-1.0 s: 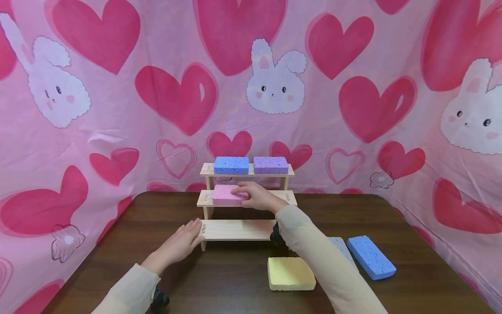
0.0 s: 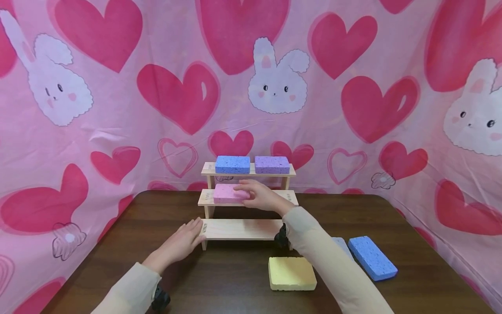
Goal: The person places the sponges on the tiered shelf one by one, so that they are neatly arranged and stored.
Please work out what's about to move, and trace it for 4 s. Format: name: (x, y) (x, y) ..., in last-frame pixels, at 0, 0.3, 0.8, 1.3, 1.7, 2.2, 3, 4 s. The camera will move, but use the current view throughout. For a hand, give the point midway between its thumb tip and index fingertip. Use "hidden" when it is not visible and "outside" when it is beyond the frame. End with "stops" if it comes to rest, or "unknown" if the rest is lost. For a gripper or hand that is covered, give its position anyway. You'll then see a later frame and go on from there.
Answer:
right hand: (237, 197) (239, 201) (246, 214) (258, 231) (268, 246) (281, 263) (297, 279) (301, 279)

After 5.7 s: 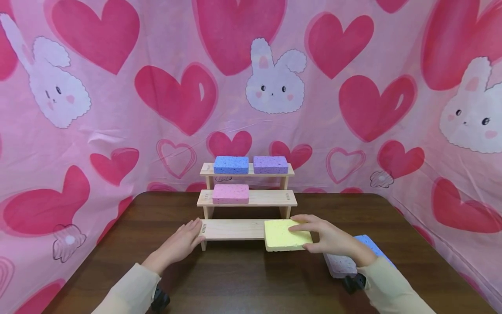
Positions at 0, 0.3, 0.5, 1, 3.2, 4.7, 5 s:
yellow sponge: (288, 235) (287, 225) (286, 220) (282, 208) (272, 194) stops
right hand: (297, 241) (297, 232) (297, 227) (290, 214) (279, 197) (317, 235) (324, 246)

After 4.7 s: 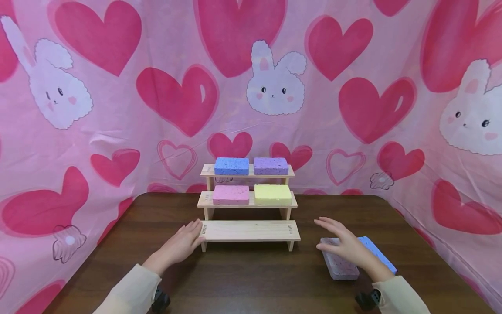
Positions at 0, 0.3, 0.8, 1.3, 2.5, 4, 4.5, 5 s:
gray sponge: (339, 261) (339, 261) (337, 258) (336, 257) (333, 243) (305, 223) (288, 224) (269, 228)
right hand: (317, 236) (324, 247) (330, 257) (332, 262) (338, 255) (312, 237) (295, 237) (277, 242)

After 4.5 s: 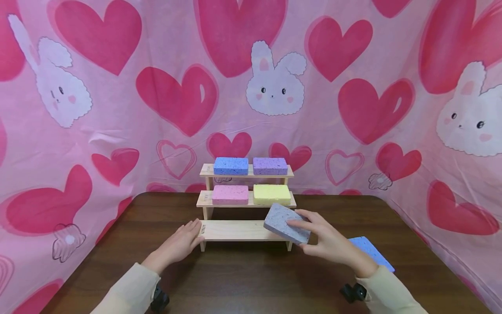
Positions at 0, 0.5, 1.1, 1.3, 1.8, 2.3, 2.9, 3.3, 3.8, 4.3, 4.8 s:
gray sponge: (287, 224) (268, 228) (249, 231) (244, 231) (235, 232) (231, 232) (229, 228) stops
right hand: (294, 237) (276, 242) (256, 242) (251, 241) (240, 242) (237, 241) (235, 235) (234, 234) (234, 234) (236, 234) (247, 233)

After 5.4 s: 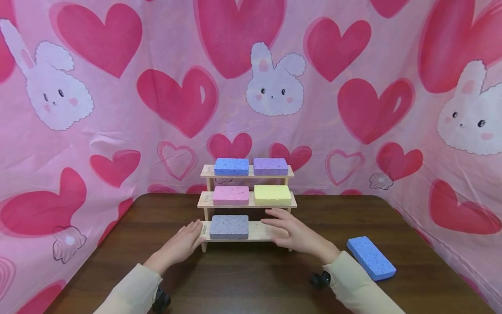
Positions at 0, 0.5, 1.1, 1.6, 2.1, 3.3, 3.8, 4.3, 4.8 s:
blue sponge: (372, 258) (372, 258) (372, 258) (372, 258) (372, 258) (367, 253) (363, 242) (352, 231) (337, 224)
right hand: (267, 233) (288, 231) (317, 234) (337, 236) (354, 243) (371, 262) (368, 253) (358, 243) (343, 236)

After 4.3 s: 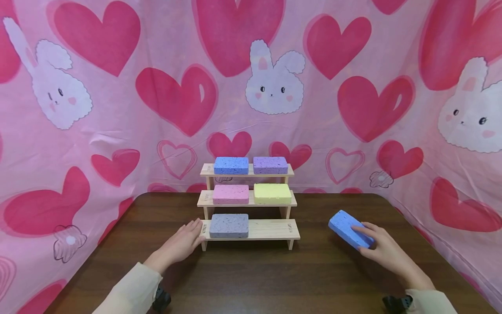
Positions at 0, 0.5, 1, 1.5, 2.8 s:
blue sponge: (351, 230) (336, 223) (322, 221) (311, 220) (284, 227)
right hand: (358, 242) (343, 235) (331, 232) (319, 231) (293, 236)

